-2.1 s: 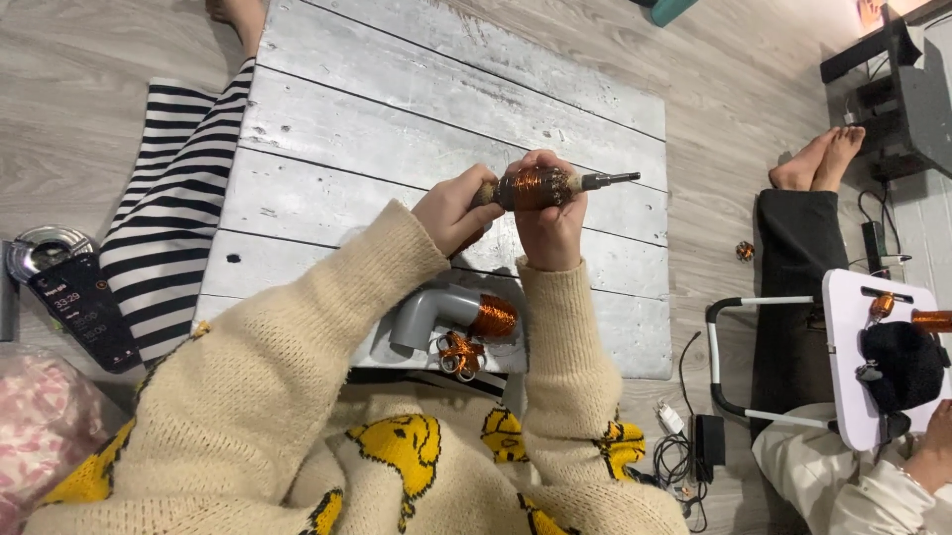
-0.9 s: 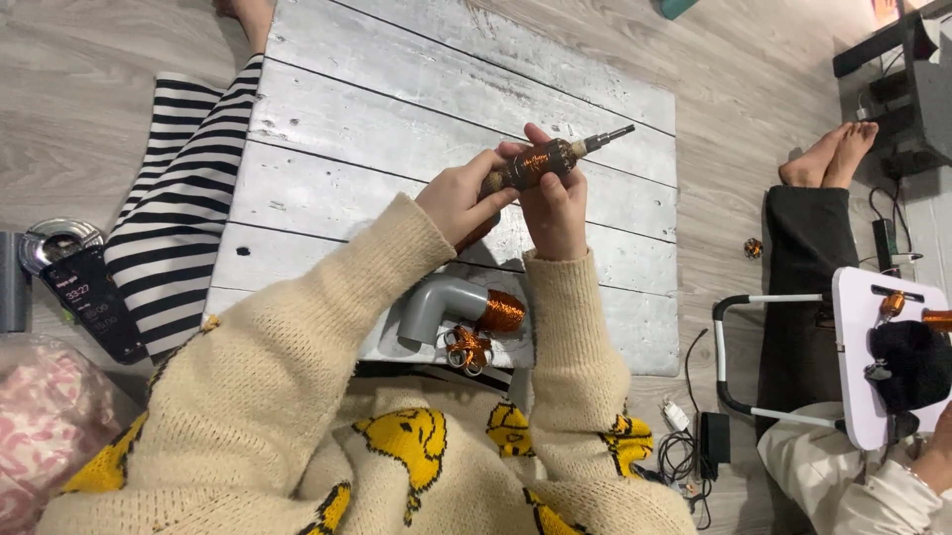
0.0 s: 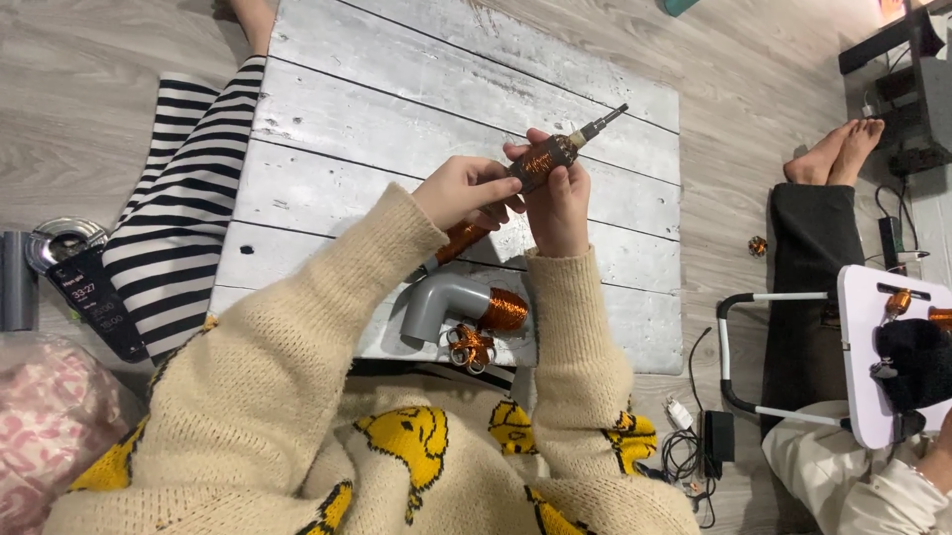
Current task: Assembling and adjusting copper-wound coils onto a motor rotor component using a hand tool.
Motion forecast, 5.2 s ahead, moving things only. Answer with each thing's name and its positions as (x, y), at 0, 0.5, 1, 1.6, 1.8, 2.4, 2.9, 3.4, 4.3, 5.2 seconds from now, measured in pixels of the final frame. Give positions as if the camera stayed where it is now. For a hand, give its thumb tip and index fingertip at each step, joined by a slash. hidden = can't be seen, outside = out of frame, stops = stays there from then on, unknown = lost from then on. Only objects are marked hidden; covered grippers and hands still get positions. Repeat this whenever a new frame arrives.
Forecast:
copper-wound motor rotor: (541, 162) (535, 165) (537, 170) (539, 170) (535, 170) (531, 167) (525, 171) (523, 161) (511, 134) (514, 148)
left hand: (515, 182)/(511, 190) (521, 188)/(523, 181) (514, 190)/(520, 182) (506, 186)/(524, 174) (499, 181)/(516, 167) (503, 177)/(514, 170) (505, 174)/(516, 169) (504, 164)/(519, 161) (496, 151)/(503, 123) (507, 168)/(515, 114)
right hand: (564, 168)/(533, 132) (560, 178)/(520, 139) (565, 176)/(524, 139) (578, 173)/(531, 141) (572, 178)/(526, 139) (563, 177)/(517, 139) (550, 180)/(513, 141) (533, 175)/(505, 141) (536, 163)/(518, 129) (564, 151)/(524, 136)

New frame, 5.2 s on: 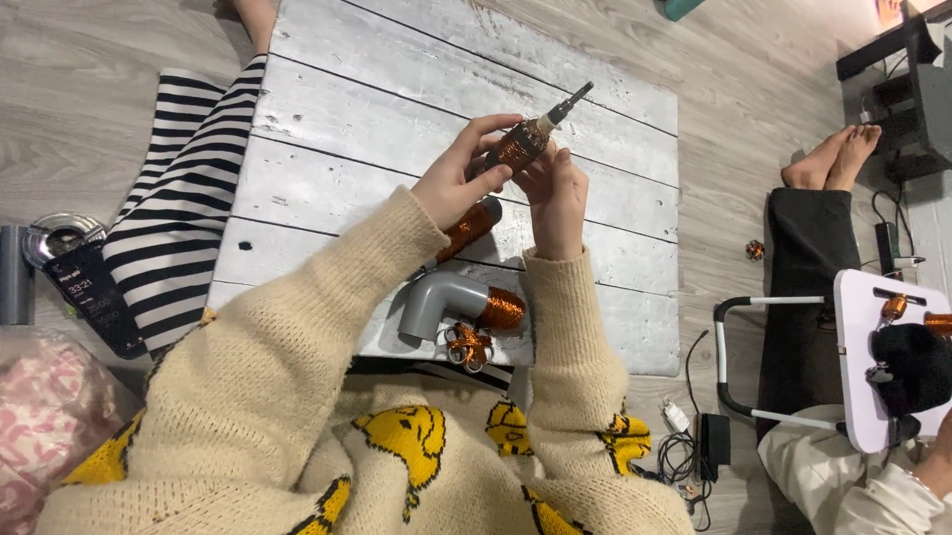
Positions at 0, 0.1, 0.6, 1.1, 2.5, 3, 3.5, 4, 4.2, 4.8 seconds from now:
copper-wound motor rotor: (516, 149) (518, 150) (521, 154) (519, 155) (464, 98) (483, 96) (500, 197) (487, 223) (484, 231) (497, 205)
left hand: (509, 169)/(518, 114) (509, 171)/(519, 118) (515, 176)/(529, 118) (512, 177)/(521, 128) (465, 122)/(459, 73) (468, 111)/(474, 71) (484, 182)/(507, 174) (481, 210)/(494, 217) (481, 220)/(491, 225) (492, 207)/(503, 195)
right hand: (566, 152)/(527, 137) (555, 154)/(531, 147) (549, 160)/(536, 143) (546, 158)/(530, 143) (540, 187)/(549, 192) (540, 153)/(542, 158) (523, 167)/(532, 168) (512, 195)/(532, 192) (508, 199)/(533, 195) (519, 180)/(545, 190)

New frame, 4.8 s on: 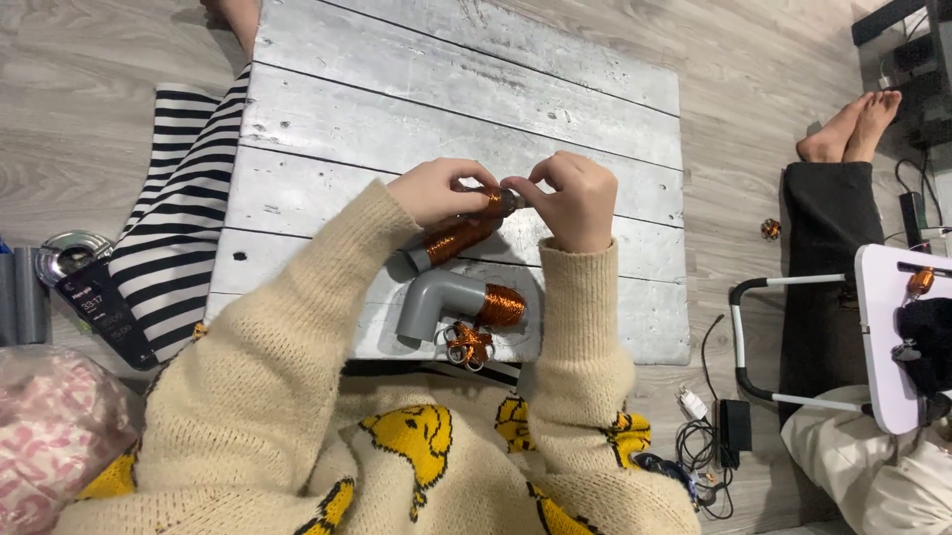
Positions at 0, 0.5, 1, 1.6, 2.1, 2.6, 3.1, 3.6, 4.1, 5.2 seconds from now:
copper-wound motor rotor: (491, 201) (478, 153) (477, 132) (478, 141) (477, 208) (472, 215) (473, 210) (457, 129) (472, 165) (468, 189)
left hand: (485, 204)/(497, 190) (475, 170)/(483, 138) (475, 145)/(477, 108) (486, 154)/(480, 125) (474, 208)/(486, 199) (470, 219)/(487, 205) (474, 227)/(491, 198) (469, 138)/(473, 99) (485, 184)/(490, 139) (465, 201)/(481, 167)
right hand: (511, 175)/(537, 183) (504, 172)/(502, 167) (505, 169)/(490, 149) (492, 165)/(491, 171) (523, 170)/(537, 186) (524, 185)/(505, 161) (525, 196)/(496, 166) (505, 180)/(473, 165) (505, 173)/(505, 197) (514, 185)/(495, 177)

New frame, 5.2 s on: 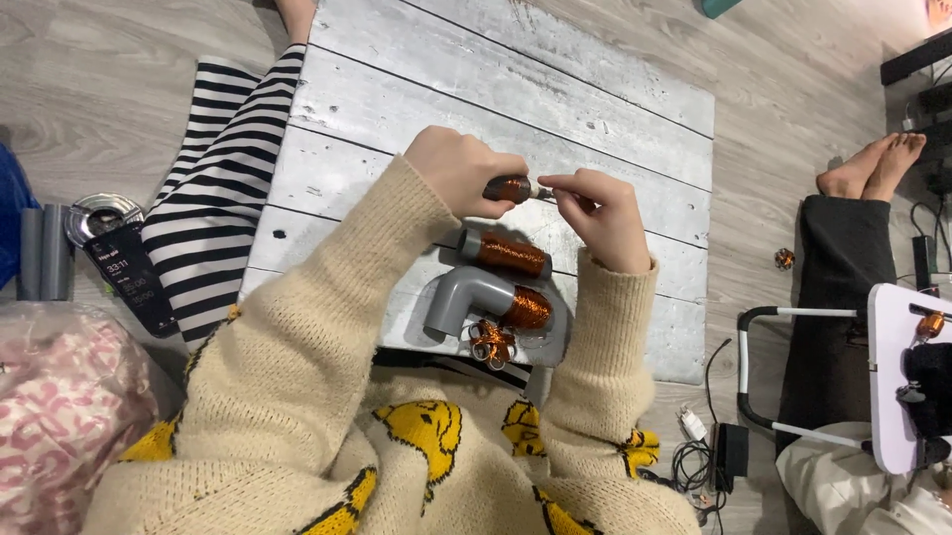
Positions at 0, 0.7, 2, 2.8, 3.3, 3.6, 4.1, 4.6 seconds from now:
copper-wound motor rotor: (509, 189) (502, 133) (519, 172) (511, 213) (511, 191) (514, 183) (506, 155) (494, 97)
left hand: (505, 201)/(524, 169) (511, 144)/(519, 108) (523, 180)/(538, 173) (516, 236)/(522, 212) (519, 215)/(525, 186) (519, 207)/(532, 174) (512, 177)/(513, 135) (507, 112)/(499, 65)
right hand: (558, 190)/(541, 181) (535, 177)/(520, 155) (550, 172)/(561, 175) (549, 172)/(566, 179) (547, 171)/(558, 178) (544, 167)/(543, 171) (539, 167)/(538, 161) (537, 166)/(531, 152)

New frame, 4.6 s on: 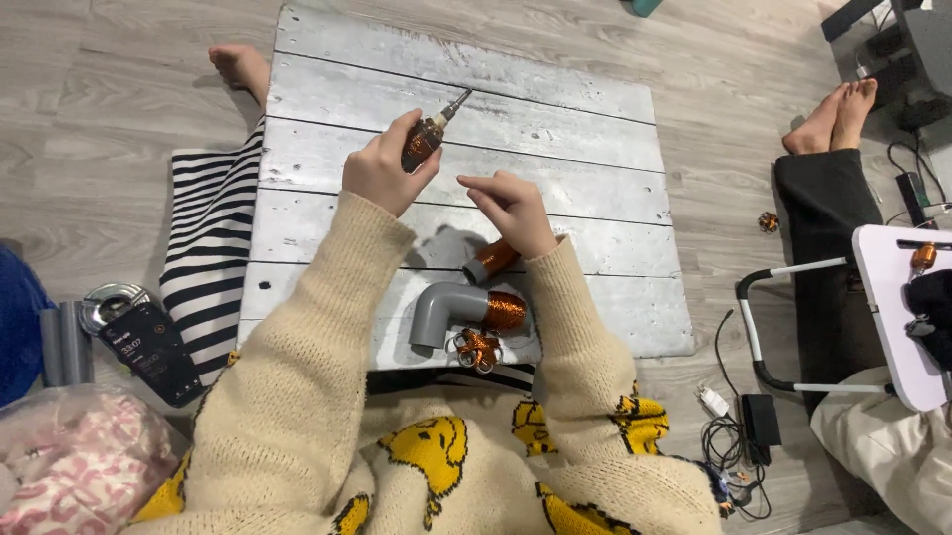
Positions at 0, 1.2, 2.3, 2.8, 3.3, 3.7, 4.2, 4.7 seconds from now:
copper-wound motor rotor: (422, 141) (463, 228) (430, 143) (443, 173) (453, 213) (441, 167) (444, 162) (400, 130)
left hand: (438, 151)/(419, 114) (472, 252)/(476, 228) (451, 158)/(439, 124) (456, 187)/(469, 134) (466, 235)/(467, 208) (452, 187)/(450, 150) (464, 178)/(460, 143) (405, 119)/(403, 112)
right hand: (471, 191)/(461, 180) (489, 184)/(487, 202) (472, 195)/(460, 199) (480, 189)/(475, 204) (488, 193)/(478, 203) (480, 196)/(470, 190) (460, 199)/(451, 199) (671, 174)/(623, 119)

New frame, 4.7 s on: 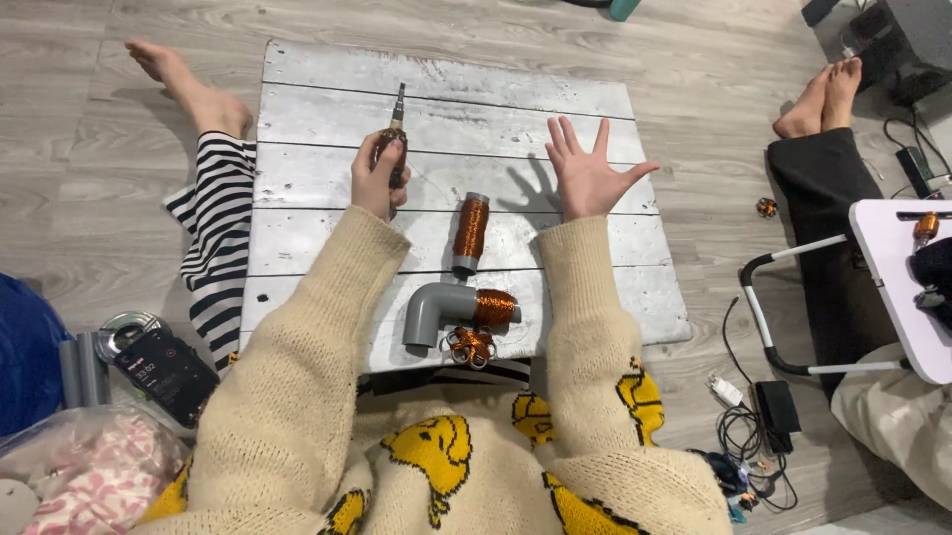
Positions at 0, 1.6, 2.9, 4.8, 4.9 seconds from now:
copper-wound motor rotor: (391, 149) (363, 142) stops
left hand: (395, 138)/(393, 132) (368, 139)/(366, 132) (361, 138)/(357, 131) (370, 132)/(362, 129) (369, 132)/(361, 129)
right hand: (655, 165)/(605, 118) (846, 3)/outside outside unknown

